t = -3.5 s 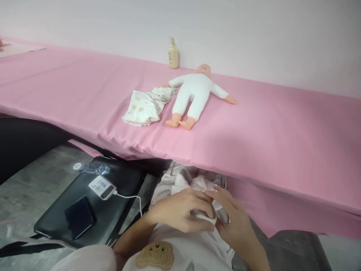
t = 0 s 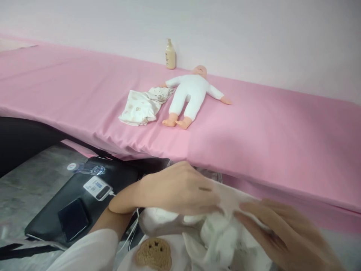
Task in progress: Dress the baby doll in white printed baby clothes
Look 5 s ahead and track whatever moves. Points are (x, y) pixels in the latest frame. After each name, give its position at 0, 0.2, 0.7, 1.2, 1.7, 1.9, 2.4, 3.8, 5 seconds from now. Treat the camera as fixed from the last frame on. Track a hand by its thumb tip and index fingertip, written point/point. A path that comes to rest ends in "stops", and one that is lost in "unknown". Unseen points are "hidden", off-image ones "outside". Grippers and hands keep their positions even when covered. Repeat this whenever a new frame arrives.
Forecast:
white baby garment with green print: (220, 230) (219, 210) (226, 210) (223, 209) (218, 203) (217, 198) (219, 197) (225, 225) (211, 223)
left hand: (214, 213)/(202, 209) (214, 178)/(209, 182) (214, 178)/(214, 181) (220, 188)/(218, 188) (221, 190)/(211, 192) (218, 194)/(220, 183) (225, 212)/(218, 195) (190, 261)/(202, 245) unknown
right hand: (247, 216)/(240, 215) (242, 200)/(236, 200) (241, 196)/(228, 195) (236, 201)/(231, 199) (226, 191)/(224, 186) (219, 196)/(226, 177) (235, 216)/(230, 215) (247, 205)/(247, 209) (216, 218)/(205, 202)

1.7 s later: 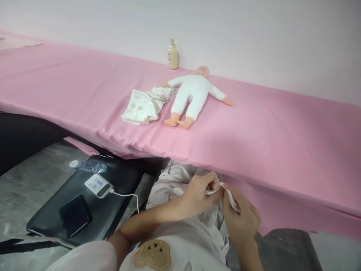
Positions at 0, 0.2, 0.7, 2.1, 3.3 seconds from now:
white baby garment with green print: (219, 202) (218, 197) (220, 195) (225, 224) (211, 222)
left hand: (221, 190)/(212, 191) (219, 194)/(221, 183) (225, 211)/(219, 194) (189, 259)/(202, 244) unknown
right hand: (227, 190)/(225, 186) (220, 195)/(227, 177) (235, 215)/(230, 214) (247, 205)/(248, 209) (217, 217)/(206, 201)

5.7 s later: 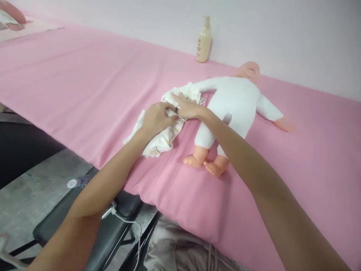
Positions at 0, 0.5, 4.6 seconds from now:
white baby garment with green print: (183, 98) (182, 106) (182, 106)
left hand: (178, 117)/(176, 113) (168, 125)/(167, 116) outside
right hand: (177, 112)/(171, 94) (208, 169)/(197, 162) unknown

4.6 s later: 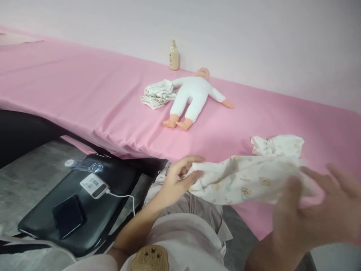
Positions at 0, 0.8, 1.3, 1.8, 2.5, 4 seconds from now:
white baby shirt with orange print: (245, 181) (207, 222) (204, 205) (208, 209) (203, 189) (223, 137)
left hand: (205, 174)/(207, 165) (220, 207)/(228, 190) (209, 185)/(207, 182) (197, 192)/(212, 191) (175, 164)/(184, 157) (202, 97)/(205, 100)
right hand: (268, 179)/(275, 166) (225, 196)/(226, 198) (217, 197)/(212, 190) (215, 196)/(216, 202) (239, 200)/(232, 204) (248, 118)/(244, 120)

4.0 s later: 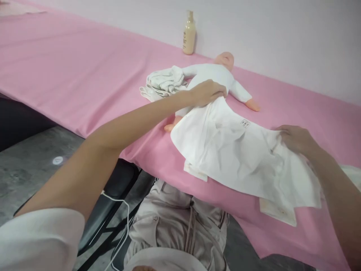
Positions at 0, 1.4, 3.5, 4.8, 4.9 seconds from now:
baby doll with white body: (209, 78) (209, 78) (276, 109) (260, 122) (258, 121)
white baby shirt with orange print: (244, 154) (248, 128) (221, 107) (221, 107) (222, 116)
left hand: (223, 97)/(225, 101) (232, 91)/(233, 86) (275, 113)/(256, 86) unknown
right hand: (283, 132)/(275, 132) (278, 105)/(283, 108) (291, 102)/(283, 110) (231, 96)/(233, 91) (241, 89)/(247, 80)

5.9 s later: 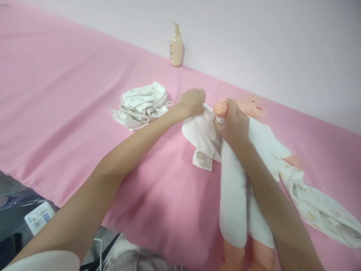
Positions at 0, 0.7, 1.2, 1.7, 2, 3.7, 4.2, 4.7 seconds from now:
baby doll with white body: (243, 160) (244, 153) (245, 149) (247, 148) (238, 147) (218, 138) stops
white baby shirt with orange print: (203, 134) (206, 143) (203, 146) (201, 141) (197, 135) (200, 121) (202, 120) (206, 118)
left hand: (200, 110)/(204, 105) (226, 114)/(239, 105) (219, 120)/(215, 119) (224, 119)/(216, 120) (226, 107)/(219, 114) (244, 148)/(244, 143) (243, 144)/(244, 136) (266, 113)/(284, 100)

